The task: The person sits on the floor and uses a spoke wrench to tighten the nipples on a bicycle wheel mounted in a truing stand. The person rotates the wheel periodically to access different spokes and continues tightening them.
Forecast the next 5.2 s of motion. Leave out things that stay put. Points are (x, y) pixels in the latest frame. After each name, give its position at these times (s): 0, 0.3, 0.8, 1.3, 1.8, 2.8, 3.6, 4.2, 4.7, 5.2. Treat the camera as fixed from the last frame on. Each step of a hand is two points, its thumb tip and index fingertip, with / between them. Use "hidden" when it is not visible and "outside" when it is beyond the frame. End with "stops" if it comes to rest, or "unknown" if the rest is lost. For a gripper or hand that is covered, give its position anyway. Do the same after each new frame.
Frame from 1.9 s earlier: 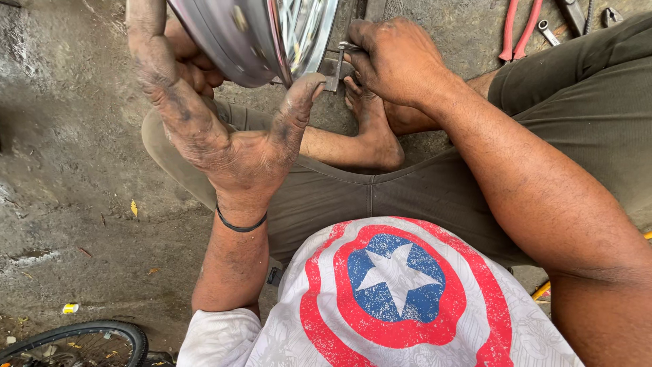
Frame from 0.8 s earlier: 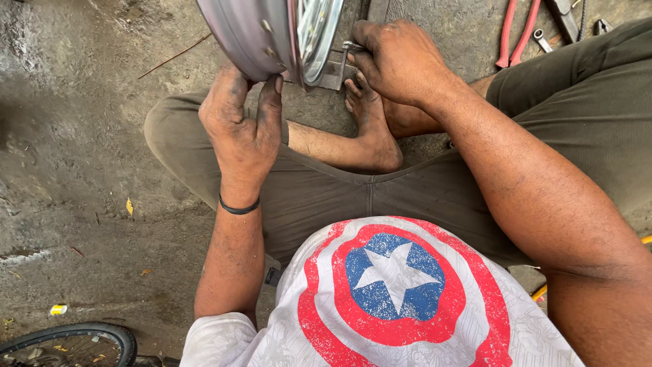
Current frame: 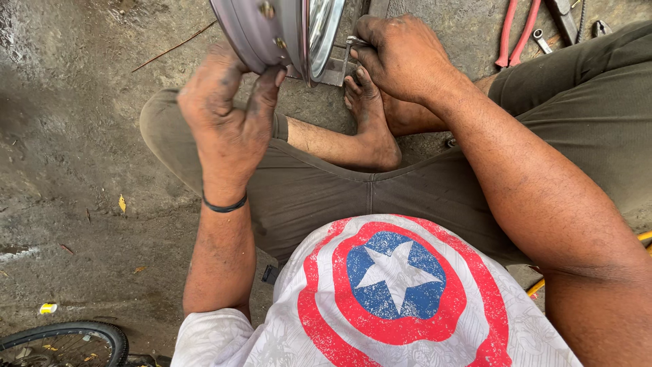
silver spoked wheel: (280, 33) (279, 32) (273, 7) outside outside outside (274, 1) outside outside outside
small metal spoke wrench: (356, 41) (355, 42) (329, 35) (315, 20) (329, 31) (317, 28) (328, 47) (332, 20) (341, 7) (343, 4)
left hand: (280, 68)/(269, 57) (288, 68)/(274, 50) (288, 62)/(282, 40) (283, 42)/(279, 30) (285, 43)/(281, 28) (282, 43)/(291, 60) (276, 48)/(284, 49) (277, 22)/(281, 8) (285, 23)/(292, 11) (290, 22)/(291, 10)
right hand: (354, 53)/(362, 41) (355, 55)/(362, 42) (348, 47)/(343, 27) (319, 26)/(319, 8) (346, 41)/(351, 29) (324, 36)/(339, 23) (346, 52)/(351, 32) (355, 57)/(349, 16) (346, 36)/(339, 2) (348, 13)/outside

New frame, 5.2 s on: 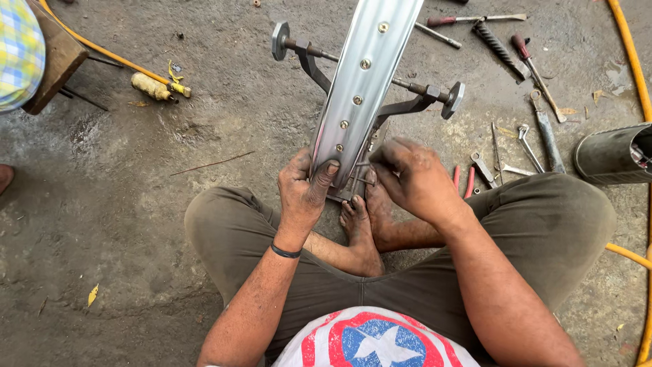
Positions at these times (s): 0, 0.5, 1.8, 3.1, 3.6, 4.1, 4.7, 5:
silver spoked wheel: (364, 82) (368, 72) (357, 82) hidden (355, 96) (343, 150) (351, 152) (350, 151)
small metal spoke wrench: (366, 163) hidden hidden (401, 128) (416, 131) (406, 144) hidden hidden
right hand: (368, 167)/(370, 159) (348, 185)/(348, 175) (351, 173)/(354, 161) (404, 135)/(414, 142) (414, 136)/(419, 145) (407, 152)/(403, 155) (362, 187)/(375, 188) (363, 189)/(375, 191)

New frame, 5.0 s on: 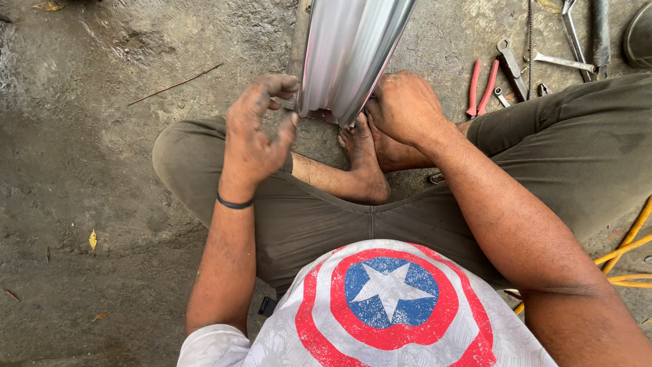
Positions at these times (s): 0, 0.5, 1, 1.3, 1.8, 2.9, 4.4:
silver spoked wheel: (351, 53) (347, 54) (318, 53) (310, 54) (314, 58) (339, 61) (320, 57)
small metal spoke wrench: hidden hidden (363, 96) (361, 96) (363, 97) (361, 94) (376, 80)
left hand: (293, 113)/(288, 82) (361, 127)/(304, 89) (354, 121)/(294, 85) (355, 122)/(303, 89) (348, 117)/(280, 95) (376, 119)/(290, 56) (323, 123)/(301, 84)
right hand: (366, 101)/(382, 102) (365, 102)/(370, 91) (364, 104)/(365, 90) (364, 104)/(365, 88) (363, 103)/(364, 87) (364, 102)/(366, 87) (390, 92)/(382, 72)

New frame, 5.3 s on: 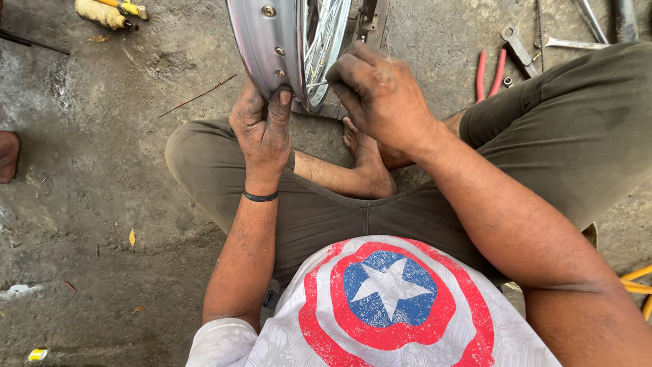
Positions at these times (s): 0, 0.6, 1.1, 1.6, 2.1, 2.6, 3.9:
silver spoked wheel: (288, 49) (291, 46) (284, 49) (287, 49) (291, 38) (288, 33) hidden
small metal spoke wrench: (322, 84) (318, 73) (323, 85) (322, 77) (322, 68) hidden (389, 8)
left hand: (289, 92)/(283, 75) (290, 96)/(282, 76) (292, 101)/(289, 92) (293, 95)/(290, 82) stops
right hand: (335, 87)/(336, 77) (332, 79)/(327, 71) (314, 90)/(339, 73) (314, 75)/(336, 69) (312, 69)/(330, 59) (302, 78)/(307, 56) (390, 33)/(393, 23)

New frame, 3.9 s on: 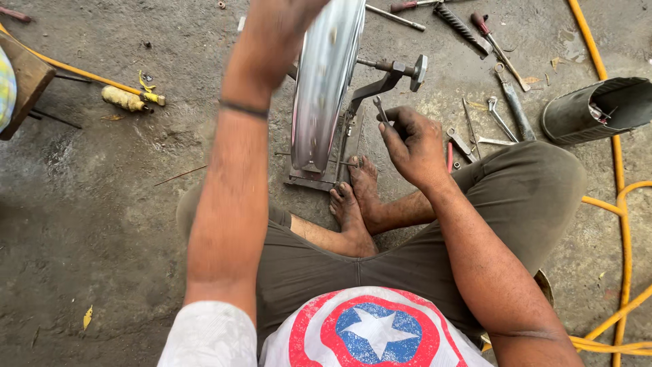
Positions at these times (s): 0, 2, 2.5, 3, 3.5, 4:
silver spoked wheel: hidden (365, 106) (365, 106) (366, 102) (379, 86) (385, 92)
small metal spoke wrench: (382, 112) hidden hidden hidden (432, 138) hidden

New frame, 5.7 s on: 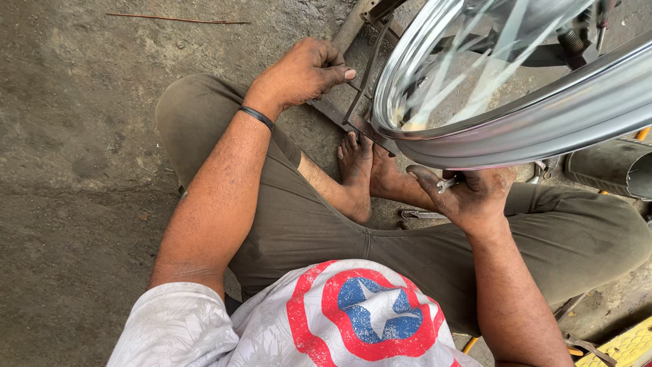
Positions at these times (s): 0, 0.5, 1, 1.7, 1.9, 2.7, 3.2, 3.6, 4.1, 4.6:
small metal spoke wrench: (447, 183) (450, 180) (450, 179) (448, 178) (448, 179) (425, 185) (412, 177) (593, 207) (506, 187) (495, 181)
right hand: (417, 167)/(433, 155) (421, 163)/(431, 154) (423, 162)/(430, 150) (421, 163)/(429, 151) (421, 164)/(433, 152) (406, 160)/(411, 145) (401, 154)/(403, 141) (561, 189)/(560, 139) (480, 169)/(483, 151) (468, 161)/(474, 157)

